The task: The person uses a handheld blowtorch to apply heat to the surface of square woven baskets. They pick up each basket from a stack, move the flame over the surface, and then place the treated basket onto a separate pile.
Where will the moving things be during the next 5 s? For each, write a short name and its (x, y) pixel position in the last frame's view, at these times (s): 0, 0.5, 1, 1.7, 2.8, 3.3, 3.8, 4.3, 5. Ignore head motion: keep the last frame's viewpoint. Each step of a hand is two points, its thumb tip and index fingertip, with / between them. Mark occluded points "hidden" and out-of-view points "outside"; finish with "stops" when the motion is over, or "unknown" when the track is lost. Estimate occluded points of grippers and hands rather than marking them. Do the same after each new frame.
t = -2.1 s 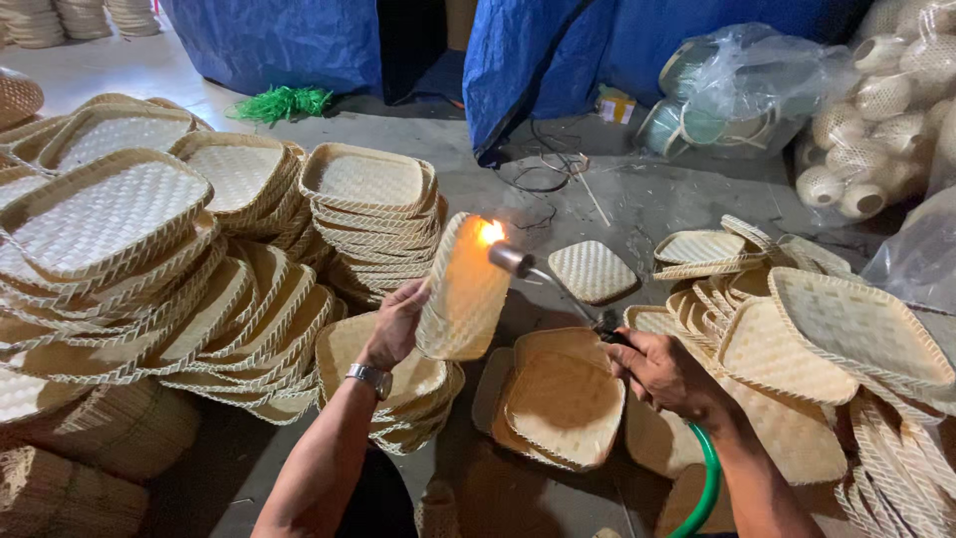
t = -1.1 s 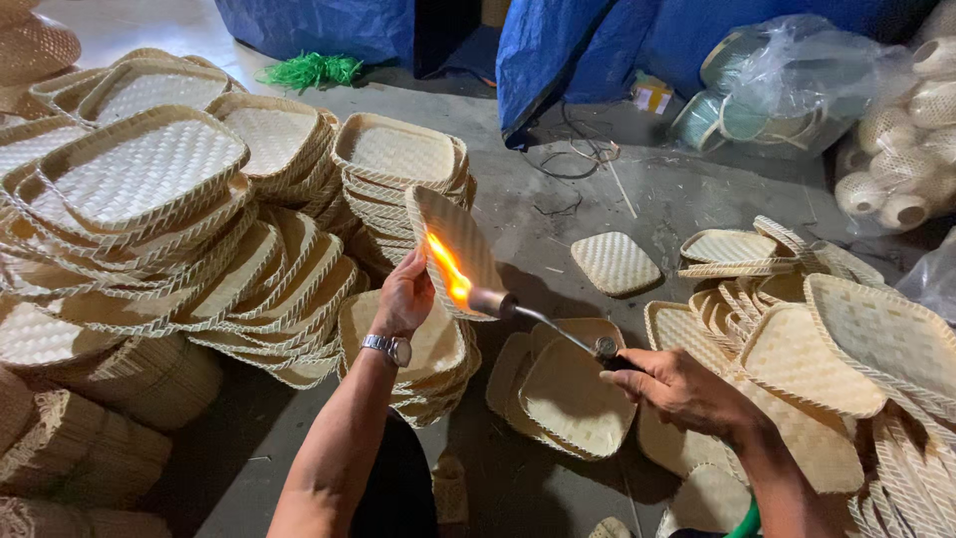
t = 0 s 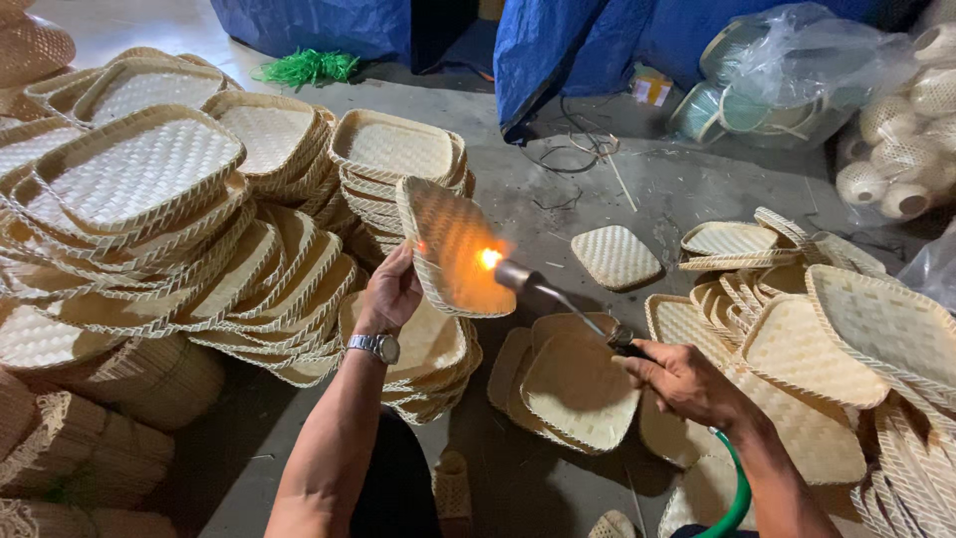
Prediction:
blowtorch with green hose: (575, 309) (582, 336) (559, 308) (550, 329) (667, 308) (714, 296) (737, 296) (787, 286) (757, 305)
square woven basket: (456, 248) (448, 247) (450, 299) (445, 291) (401, 314) (420, 309) (417, 315) (438, 314) (438, 314)
square woven basket: (581, 389) (581, 389) (581, 389) (581, 389) (581, 389) (581, 389) (581, 389) (581, 389) (559, 390)
left hand: (403, 246)/(419, 233) (402, 246)/(415, 232) (430, 254)/(452, 253) (425, 261)/(435, 254) (450, 303)/(458, 299) (434, 387)/(436, 349) (428, 381)/(421, 350) (552, 410)/(543, 396) (527, 401)/(515, 397)
right hand: (626, 365)/(616, 365) (626, 373)/(636, 394) (619, 349)/(606, 345) (577, 351)/(595, 368) (704, 360)/(711, 384) (745, 353)/(748, 376) (763, 350)/(762, 372) (793, 355)/(800, 370) (774, 375)/(801, 388)

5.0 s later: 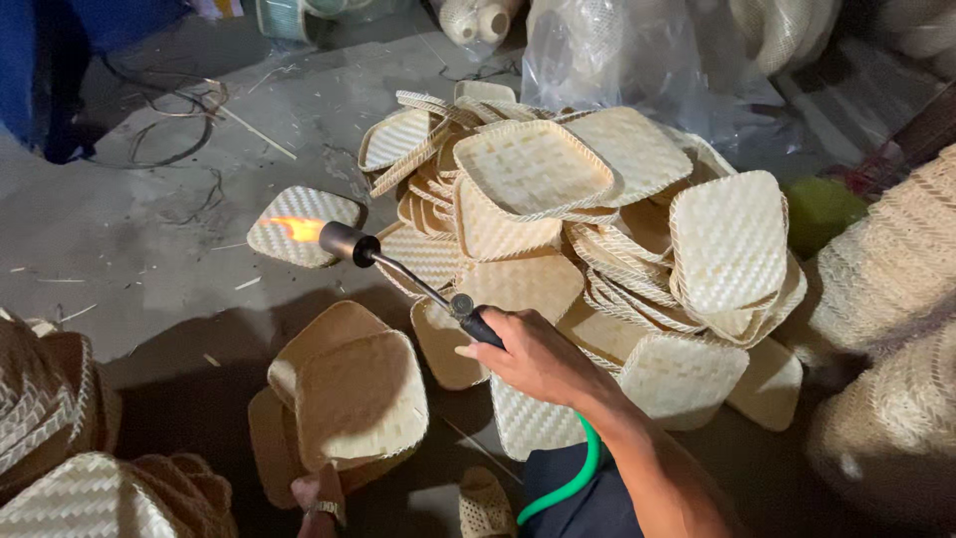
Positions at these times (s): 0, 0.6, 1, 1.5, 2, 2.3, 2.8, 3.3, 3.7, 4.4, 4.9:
blowtorch with green hose: (418, 282) (426, 263) (413, 263) (326, 363) (325, 341) (331, 325) (328, 287) (325, 286) (318, 283) (217, 314) (208, 341)
square woven basket: (360, 398) (346, 357) (190, 318) (94, 297) (98, 296) (122, 300) (147, 303) (175, 325) (177, 333) (200, 337) (195, 357)
left hand: (324, 453)/(310, 457) (302, 414)/(284, 419) (116, 408)/(111, 402) (29, 432)/(9, 427) (18, 435)/(1, 430) (34, 432)/(17, 422) (56, 434)/(42, 418) (60, 445)/(50, 416) (63, 446)/(53, 421) (89, 430)/(79, 413) (86, 432)/(71, 425)
right hand: (468, 349)/(497, 342) (466, 329)/(487, 324) (455, 324)/(476, 324) (395, 402)/(405, 379) (389, 381)/(410, 365) (392, 357)/(412, 349) (386, 323)/(393, 326) (370, 320)/(401, 326) (367, 319)/(395, 325) (280, 357)/(302, 345) (279, 385)/(297, 353)

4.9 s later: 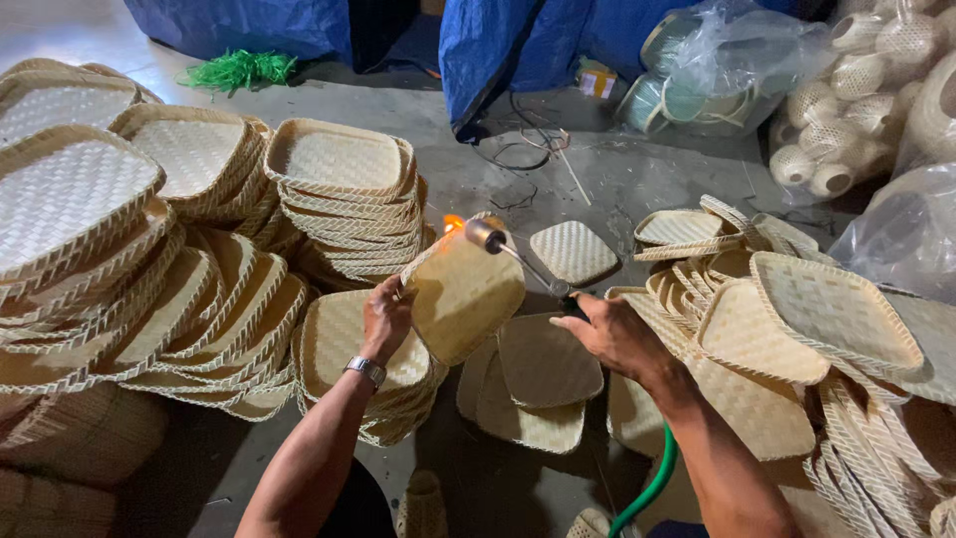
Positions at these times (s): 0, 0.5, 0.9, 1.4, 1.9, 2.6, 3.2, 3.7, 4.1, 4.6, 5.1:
blowtorch with green hose: (535, 273) (589, 304) (670, 259) (681, 258) (641, 257) (519, 356) (545, 332) (553, 275) (525, 343) (528, 268) (555, 263)
square woven basket: (463, 290) (471, 265) (533, 283) (558, 319) (532, 362) (410, 235) (396, 249) (415, 264) (422, 262) (438, 275) (444, 285)
left hand: (415, 290)/(409, 282) (405, 297)/(409, 284) (485, 353)/(483, 351) (507, 379)/(481, 363) (458, 310)/(466, 319) (347, 265)/(353, 254) (326, 273)/(335, 261) (341, 276)/(352, 269) (347, 274)/(356, 266) (365, 277)/(376, 273) (375, 282)/(385, 278)
right hand: (559, 326)/(574, 315) (620, 357)/(616, 360) (639, 326)/(656, 337) (654, 337)/(665, 337) (639, 332)/(649, 339) (562, 404)/(557, 394) (581, 373)/(580, 372) (577, 320)/(586, 320) (567, 378)/(572, 378) (559, 319)/(561, 316) (582, 313)/(594, 312)

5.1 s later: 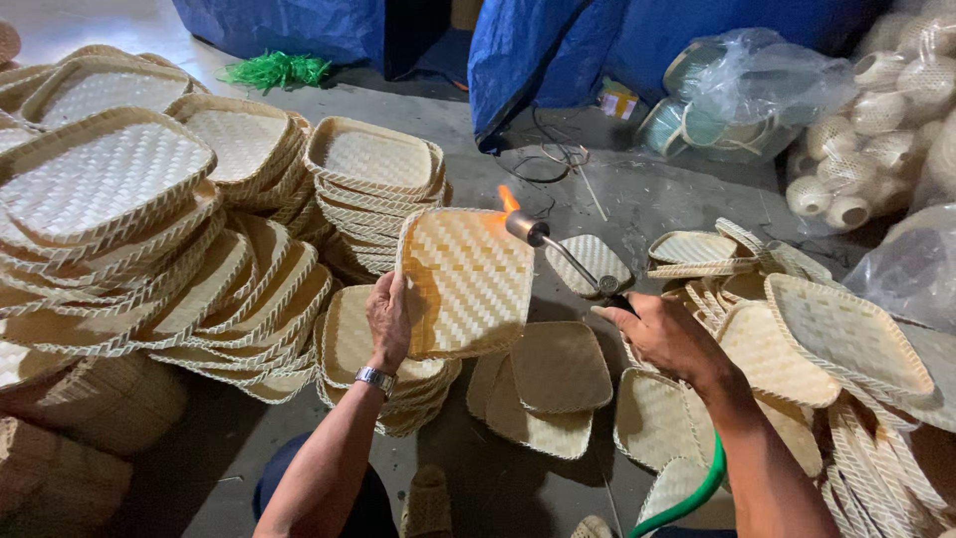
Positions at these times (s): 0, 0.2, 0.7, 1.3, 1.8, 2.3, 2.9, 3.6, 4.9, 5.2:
blowtorch with green hose: (577, 265) (572, 267) (585, 313) (630, 320) (581, 347) (631, 324) (612, 322) (636, 322) (536, 289) (524, 301)
square woven basket: (465, 282) (463, 282) (418, 277) (421, 308) (484, 321) (475, 289) (484, 303) (479, 285) (461, 280) (441, 273)
left hand: (399, 275)/(408, 272) (394, 274)/(405, 275) (352, 285)/(349, 275) (424, 339)/(410, 298) (435, 337)/(459, 308) (436, 298)/(439, 274) (449, 286)/(444, 294) (395, 274)/(404, 302) (417, 278)/(433, 268) (406, 277)/(418, 264)
right hand: (601, 313)/(612, 314) (611, 318)/(602, 317) (621, 364)/(616, 373) (656, 370)/(668, 401) (618, 387)/(624, 406) (665, 375)/(676, 404) (659, 381)/(647, 393) (670, 374)/(676, 403) (576, 333)/(589, 333) (565, 350)/(585, 362)

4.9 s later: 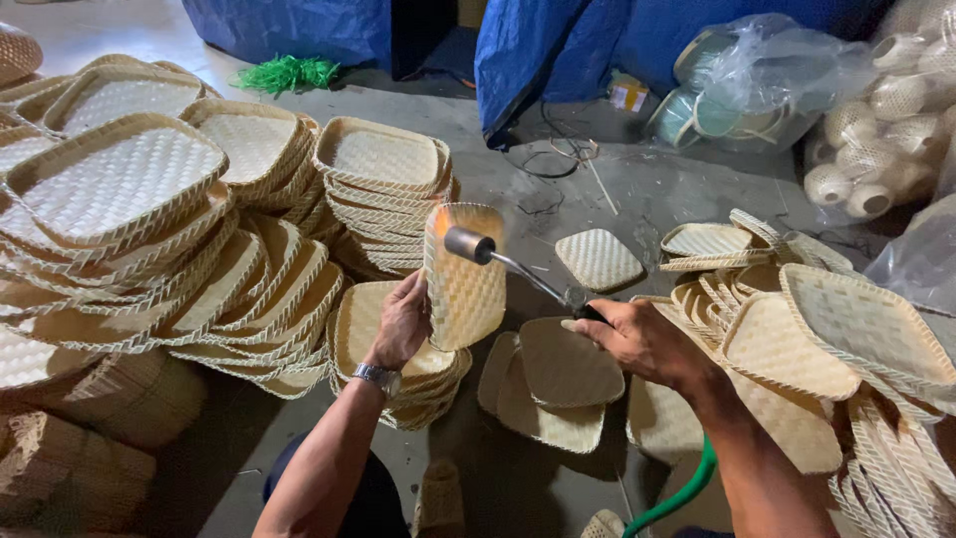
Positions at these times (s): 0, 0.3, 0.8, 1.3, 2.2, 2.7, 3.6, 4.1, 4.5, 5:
blowtorch with green hose: (538, 282) (526, 295) (536, 335) (572, 330) (560, 339) (639, 311) (745, 291) (739, 316) (725, 326) (667, 347)
square woven basket: (465, 276) (445, 270) (419, 256) (414, 247) (441, 282) (396, 290) (414, 322) stops
square woven basket: (571, 362) (571, 362) (571, 362) (571, 362) (571, 362) (571, 362) (567, 351) (546, 368) (553, 366) (545, 277)
left hand: (422, 276)/(437, 265) (411, 275)/(423, 261) (369, 271)/(374, 254) (351, 266)/(355, 246) (388, 273)/(405, 262) (428, 322)/(434, 321) (541, 399)/(532, 396) (530, 389)/(526, 396) (532, 382)/(531, 387) (529, 330)/(523, 329)
right hand: (577, 325)/(591, 325) (567, 341)/(587, 353) (578, 377)/(592, 382) (615, 377)/(614, 388) (604, 387)/(591, 374) (672, 361)/(684, 385) (742, 355)/(747, 372) (749, 381)/(763, 397) (737, 390)/(756, 407) (687, 404)/(708, 410)

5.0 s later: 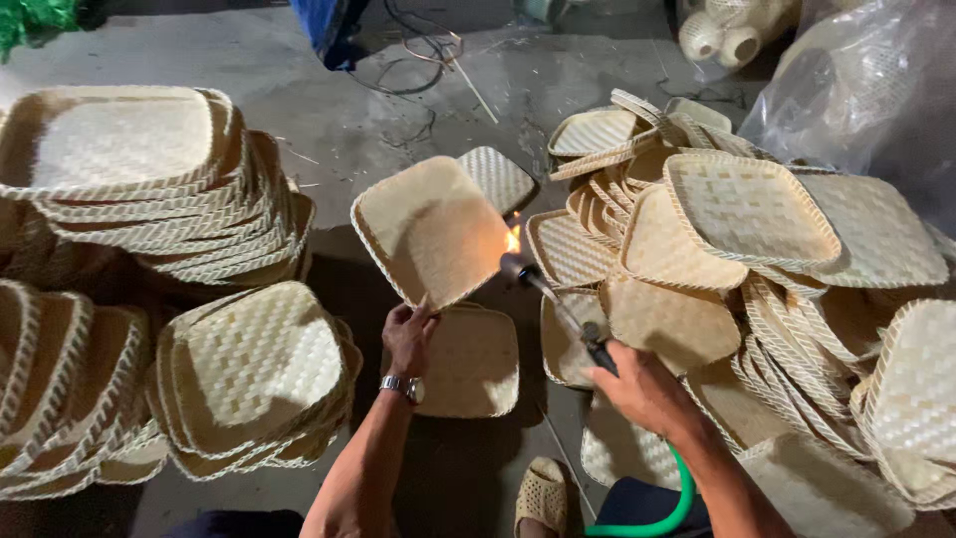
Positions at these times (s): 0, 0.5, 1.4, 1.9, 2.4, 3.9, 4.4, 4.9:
blowtorch with green hose: (562, 306) (557, 299) (568, 279) (572, 281) (575, 273) (542, 275) (519, 298) (516, 272)
square woven basket: (432, 232) (412, 209) (427, 230) (429, 235) (435, 252) (447, 264) (443, 256) (438, 293)
left hand: (421, 304)/(416, 302) (395, 287)/(387, 288) (370, 287)/(367, 279) (367, 288)/(364, 281) (363, 295)/(363, 288) (377, 300)/(376, 293) (370, 296)/(371, 288) (347, 286)/(352, 276)
right hand: (589, 370)/(612, 367) (581, 358)/(602, 356) (591, 344)/(609, 348) (593, 342)/(611, 352) (592, 335)/(610, 348) (557, 340)/(575, 335) (556, 353)/(569, 344) (555, 339)/(566, 338)

